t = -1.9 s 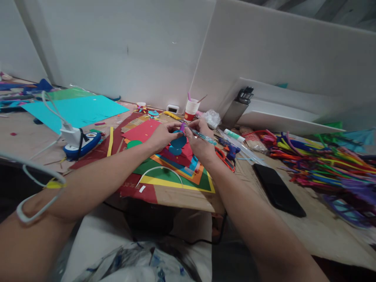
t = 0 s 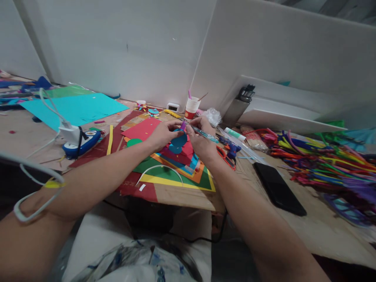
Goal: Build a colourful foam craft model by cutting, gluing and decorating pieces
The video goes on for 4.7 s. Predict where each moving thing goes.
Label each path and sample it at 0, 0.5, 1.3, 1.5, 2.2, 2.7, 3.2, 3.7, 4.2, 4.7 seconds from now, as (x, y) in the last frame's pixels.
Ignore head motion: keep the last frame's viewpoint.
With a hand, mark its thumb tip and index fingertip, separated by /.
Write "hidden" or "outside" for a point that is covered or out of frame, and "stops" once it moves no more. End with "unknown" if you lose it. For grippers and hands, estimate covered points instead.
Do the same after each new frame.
teal foam disc with purple tab: (180, 139) (179, 138) (179, 137) (179, 138) (177, 135) (177, 132) (170, 123) (163, 121) (177, 134) (183, 134)
blue patterned pen: (205, 135) (205, 134) (205, 134) (205, 134) (205, 134) (197, 137) (194, 138) (188, 146) hidden hidden
left hand: (188, 133)/(189, 125) (188, 132)/(188, 125) (188, 132)/(188, 124) (188, 132)/(188, 125) (183, 128)/(182, 124) (183, 125)/(181, 120) (175, 119)/(171, 115) (167, 117)/(166, 114) (181, 131)/(180, 128) (173, 123)/(168, 130)
right hand: (187, 124)/(190, 124) (188, 125)/(191, 125) (187, 125)/(191, 125) (188, 125)/(191, 125) (189, 124)/(188, 123) (183, 131)/(183, 128) (191, 134)/(188, 126) (193, 142)/(188, 138) (171, 141)/(175, 126) (177, 139)/(182, 128)

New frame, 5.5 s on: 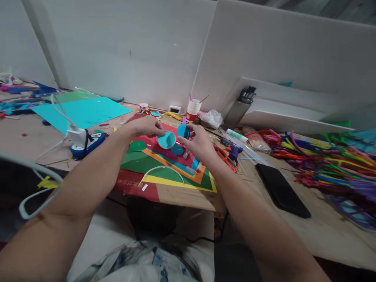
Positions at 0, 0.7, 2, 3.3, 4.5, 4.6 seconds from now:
teal foam disc with purple tab: (183, 132) (182, 125) (180, 125) (187, 124) stops
round turquoise foam piece with white rim: (166, 140) (176, 124) (176, 119) (178, 129) (180, 118) (179, 117)
left hand: (165, 135)/(161, 133) (178, 117)/(181, 124) (174, 125)/(179, 121) (172, 115)/(187, 126) (183, 135)/(181, 110) (184, 134)/(181, 109)
right hand: (178, 137)/(184, 125) (178, 133)/(184, 115) (177, 134)/(182, 112) (191, 124)/(194, 122) (192, 123)/(194, 124) (190, 124)/(191, 126)

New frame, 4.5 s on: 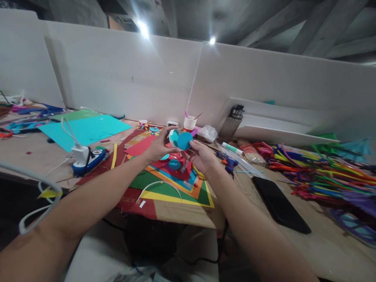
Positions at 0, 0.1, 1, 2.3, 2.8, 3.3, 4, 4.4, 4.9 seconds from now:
teal foam disc with purple tab: (184, 141) (183, 142) (187, 144) (178, 146) stops
round turquoise foam piece with white rim: (175, 138) (174, 137) (177, 148) (172, 142) (172, 141) (173, 142) (172, 143) (173, 142) (170, 145)
left hand: (181, 151)/(178, 128) (181, 150)/(178, 127) (175, 142)/(181, 138) (174, 133)/(181, 135) (180, 142)/(180, 136) (182, 144)/(181, 138) (174, 133)/(181, 137) (179, 137)/(181, 139) (175, 133)/(179, 138)
right hand: (188, 139)/(190, 140) (186, 140)/(187, 142) (190, 140)/(192, 140) (184, 144)/(184, 142) (183, 144)/(184, 143) (184, 144)/(184, 144) (183, 144)/(182, 141) (184, 144)/(184, 144) (185, 142)/(184, 140)

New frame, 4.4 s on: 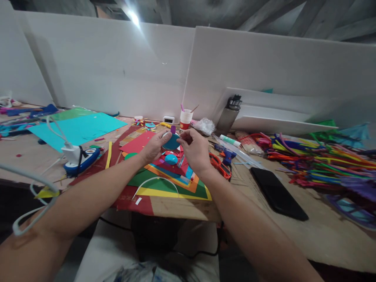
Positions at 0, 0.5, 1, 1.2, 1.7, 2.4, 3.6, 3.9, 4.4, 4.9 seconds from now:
teal foam disc with purple tab: (172, 142) (172, 139) (183, 155) stops
blue hot glue gun: (227, 154) (227, 154) (227, 154) (227, 154) (227, 154) (226, 154) (239, 139) (229, 132) (188, 129) (187, 135)
left hand: (172, 132)/(176, 134) (169, 127)/(173, 132) (160, 126)/(167, 134) (161, 126)/(167, 132) (167, 132)/(175, 131) (167, 132)/(176, 129) (160, 127)/(171, 124) (157, 124)/(171, 124) (155, 123)/(168, 127) (157, 123)/(168, 128)
right hand: (179, 139)/(179, 138) (180, 137)/(179, 135) (187, 151)/(189, 152) (188, 154)/(188, 155) (210, 138)/(208, 140) (221, 157)/(231, 156) (235, 147)/(232, 146) (219, 142)/(224, 140) (186, 141)/(185, 134) (185, 147)/(184, 136)

